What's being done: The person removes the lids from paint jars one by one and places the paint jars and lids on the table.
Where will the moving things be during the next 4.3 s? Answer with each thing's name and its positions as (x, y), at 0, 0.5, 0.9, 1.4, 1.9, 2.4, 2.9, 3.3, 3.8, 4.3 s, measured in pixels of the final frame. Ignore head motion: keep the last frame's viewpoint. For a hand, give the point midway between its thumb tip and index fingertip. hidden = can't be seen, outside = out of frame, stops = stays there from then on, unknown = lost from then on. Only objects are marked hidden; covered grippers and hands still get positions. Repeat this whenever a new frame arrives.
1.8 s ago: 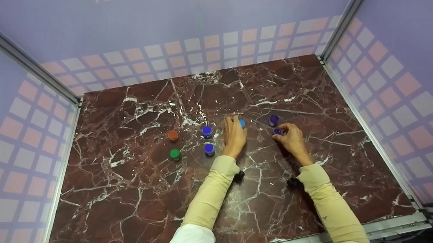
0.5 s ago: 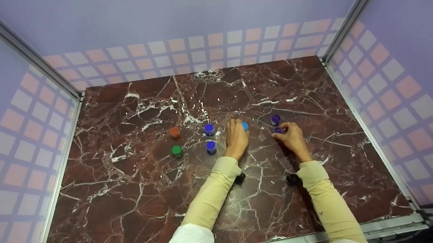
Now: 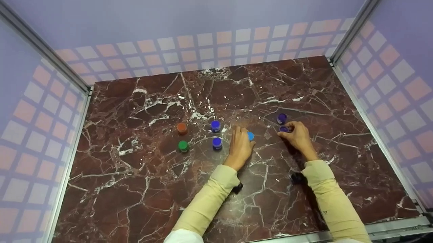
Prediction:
light blue paint jar: (250, 138) (250, 151) (247, 162) (240, 174) (232, 185) (226, 187) (224, 188) (223, 186) (222, 183) (221, 181)
light blue jar lid: (250, 136) (250, 149) (247, 161) (240, 172) (233, 183) (227, 185) (225, 185) (223, 183) (223, 180) (222, 179)
left hand: (248, 135) (248, 148) (246, 159) (240, 172) (233, 182) (227, 184) (225, 184) (224, 182) (222, 180) (221, 177)
right hand: (280, 128) (280, 128) (280, 128) (280, 128) (280, 128) (281, 126) (280, 124) (260, 133) (238, 154) (220, 176)

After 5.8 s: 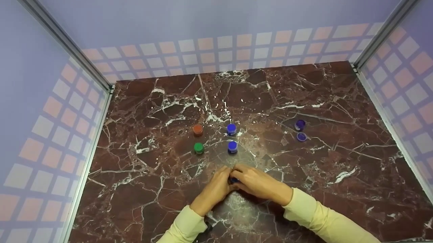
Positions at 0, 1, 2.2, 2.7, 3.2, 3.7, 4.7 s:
right hand: (230, 179) (237, 171) (233, 176) (231, 177) (232, 178) (232, 169) (232, 175)

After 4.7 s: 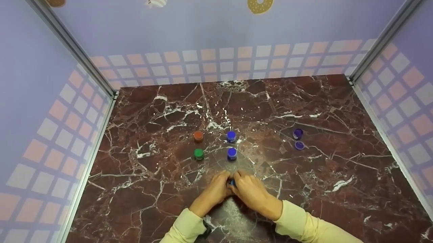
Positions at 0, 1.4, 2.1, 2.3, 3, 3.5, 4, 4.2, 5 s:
right hand: (231, 180) (234, 175) (231, 180) (232, 180) (230, 183) (231, 183) (236, 170) (233, 175) (230, 181)

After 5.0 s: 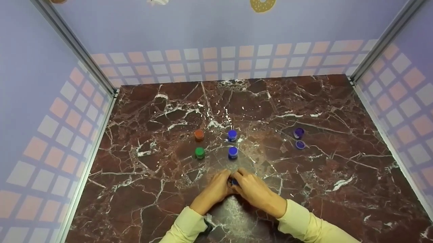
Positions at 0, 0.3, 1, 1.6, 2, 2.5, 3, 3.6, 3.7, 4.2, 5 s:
right hand: (231, 179) (231, 183) (234, 176) (233, 174) (232, 178) (230, 181) (232, 184) (236, 169) (235, 170) (231, 177) (229, 183)

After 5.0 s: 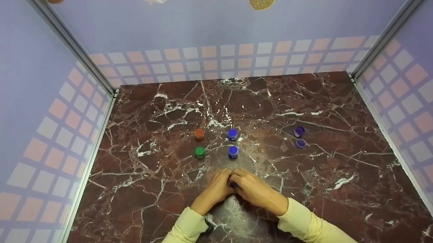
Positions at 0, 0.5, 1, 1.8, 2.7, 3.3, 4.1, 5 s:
light blue paint jar: hidden hidden (236, 183) (242, 180) (264, 162) (268, 148) (270, 135) (270, 133)
light blue jar lid: (233, 184) (238, 183) (245, 179) (262, 177) (279, 176) (284, 173) (284, 171) (283, 167)
left hand: (234, 182) (236, 181) (235, 182) (241, 179) (262, 160) (267, 146) (269, 132) (268, 130)
right hand: (230, 183) (234, 182) (242, 177) (259, 174) (275, 172) (279, 170) (279, 168) (278, 165)

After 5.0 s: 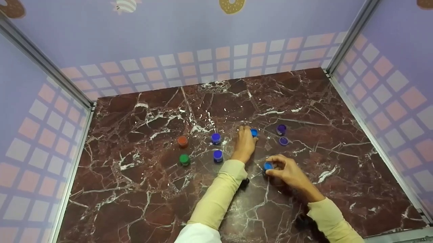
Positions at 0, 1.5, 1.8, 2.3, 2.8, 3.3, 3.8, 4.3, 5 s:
light blue jar lid: (268, 166) (258, 150) (257, 148) stops
left hand: (251, 131) (245, 131) (245, 132) (238, 138) (221, 145) (215, 151) (216, 152) (218, 152) (219, 157)
right hand: (263, 164) (254, 147) stops

